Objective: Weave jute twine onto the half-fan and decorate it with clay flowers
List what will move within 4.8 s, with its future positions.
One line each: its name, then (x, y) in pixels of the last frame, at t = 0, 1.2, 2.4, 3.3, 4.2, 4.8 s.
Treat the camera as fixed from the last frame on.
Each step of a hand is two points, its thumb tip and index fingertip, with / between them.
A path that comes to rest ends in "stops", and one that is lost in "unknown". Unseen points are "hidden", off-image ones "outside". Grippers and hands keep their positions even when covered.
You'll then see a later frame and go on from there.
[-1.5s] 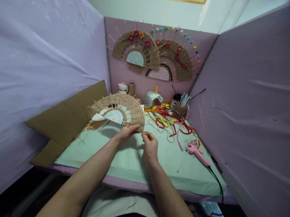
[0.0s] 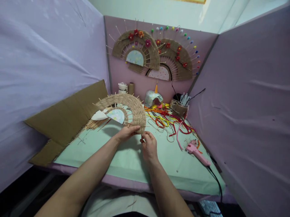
woven jute half-fan: (121, 108) (122, 110) (126, 103) (124, 101) (119, 104) (128, 117)
left hand: (141, 127)/(142, 123) (141, 128)/(143, 124) (126, 113)/(125, 112) (124, 113)/(123, 110) (120, 113)/(119, 110) (131, 125)/(130, 122)
right hand: (143, 134)/(143, 134) (154, 131)/(154, 130) (166, 114)/(161, 114) (152, 118)/(154, 116) (134, 130)/(135, 133) (146, 122)/(144, 122)

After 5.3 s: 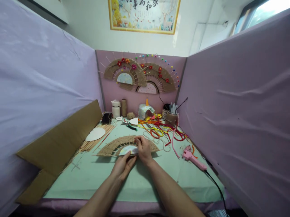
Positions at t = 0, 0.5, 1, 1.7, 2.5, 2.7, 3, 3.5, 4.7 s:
woven jute half-fan: (128, 145) (134, 144) stops
left hand: (131, 152)/(131, 147) (124, 156)/(125, 153) (122, 160)/(123, 161) (121, 159)/(120, 163) (119, 159)/(120, 160) (119, 159)/(121, 159) (117, 157)/(119, 158) (118, 158)/(120, 159) (141, 151)/(144, 151)
right hand: (137, 138)/(134, 140) (125, 150)/(130, 157) (120, 160)/(129, 162) (123, 161)/(125, 163) (120, 158)/(125, 161) (120, 158)/(125, 161) (119, 156)/(124, 161) (120, 157)/(125, 162) (156, 137)/(153, 135)

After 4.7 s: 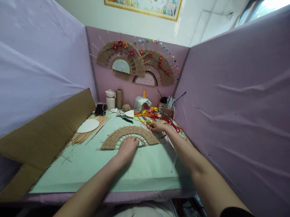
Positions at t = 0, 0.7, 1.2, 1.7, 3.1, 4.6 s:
bunch of red and yellow pipe cleaners: (158, 121) (156, 119) (151, 115) (160, 120) stops
left hand: (137, 144)/(140, 144) (135, 145)/(137, 145) (149, 146)/(149, 149) (150, 150)/(149, 153) (115, 118)/(116, 121) (119, 123)/(119, 124)
right hand: (152, 130)/(148, 128) (161, 123)/(158, 123) (153, 110)/(154, 111) unknown

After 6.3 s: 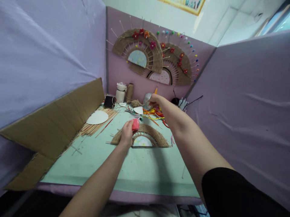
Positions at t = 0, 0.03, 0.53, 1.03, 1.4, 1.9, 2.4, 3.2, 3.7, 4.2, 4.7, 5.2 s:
packet of pink clay: (135, 124) (135, 125) (141, 126) (147, 131) (167, 118) (196, 116) (189, 118) (150, 122) (148, 136) (147, 140) (147, 139) (145, 136)
left hand: (134, 121)/(134, 123) (134, 121)/(134, 123) (143, 122)/(141, 123) (147, 130)/(149, 127) (144, 119)/(143, 118) (142, 97)/(140, 100) (146, 94)/(146, 94) (153, 125)/(149, 131) (151, 131)/(147, 140) (150, 135)/(145, 143) (149, 136)/(144, 143) (144, 136)/(138, 142)
right hand: (145, 100)/(147, 99) (146, 101)/(147, 101) (159, 119)/(155, 121) (154, 127)/(151, 128) (174, 121)/(170, 120) (202, 125)/(200, 126) (194, 125)/(193, 126) (153, 121)/(154, 126) (147, 134)/(149, 137) (149, 137)/(150, 139) (150, 136)/(151, 139) (147, 132)/(148, 135)

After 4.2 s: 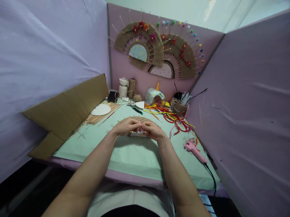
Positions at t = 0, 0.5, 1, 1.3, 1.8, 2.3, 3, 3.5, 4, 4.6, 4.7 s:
packet of pink clay: (140, 128) (141, 128) (140, 125) (143, 119) (140, 122) (138, 120) (140, 122) (140, 121) (144, 120) stops
left hand: (143, 124)/(139, 131) (142, 124)/(138, 132) (139, 126)/(134, 131) (144, 126)/(142, 116) (139, 125)/(143, 119) (139, 123)/(142, 116) (139, 124)/(143, 117) (139, 124)/(143, 119) (142, 121)/(144, 122) (142, 121)/(145, 120) (142, 121)/(144, 119)
right hand: (142, 125)/(144, 128) (142, 124)/(144, 128) (142, 123)/(144, 125) (147, 118)/(148, 122) (148, 118)/(148, 121) (142, 122)/(142, 124) (143, 122)/(141, 119) (142, 123)/(141, 119) (144, 121)/(144, 121) stops

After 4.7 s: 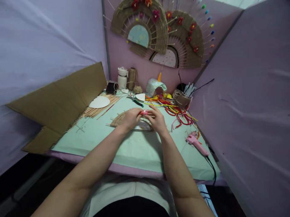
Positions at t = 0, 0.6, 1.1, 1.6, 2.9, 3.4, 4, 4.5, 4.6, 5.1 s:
packet of pink clay: (143, 113) (144, 113) (144, 114) (134, 107) (120, 108) stops
small piece of pink clay: hidden hidden hidden (152, 111) (143, 111) (147, 118) hidden hidden hidden hidden
left hand: (142, 114)/(145, 112) (143, 114)/(146, 109) (144, 115)/(147, 111) (135, 108)/(135, 105) (145, 113)/(144, 111) (145, 118)/(148, 112) (140, 116)/(149, 114) (131, 110)/(147, 110) unknown
right hand: (145, 114)/(144, 112) (146, 114)/(146, 113) (147, 115)/(147, 115) (153, 109)/(154, 110) (151, 110)/(149, 109) (163, 112)/(160, 112) (148, 122)/(148, 112) (127, 144)/(135, 118) (124, 150)/(132, 121) (124, 156)/(130, 127)

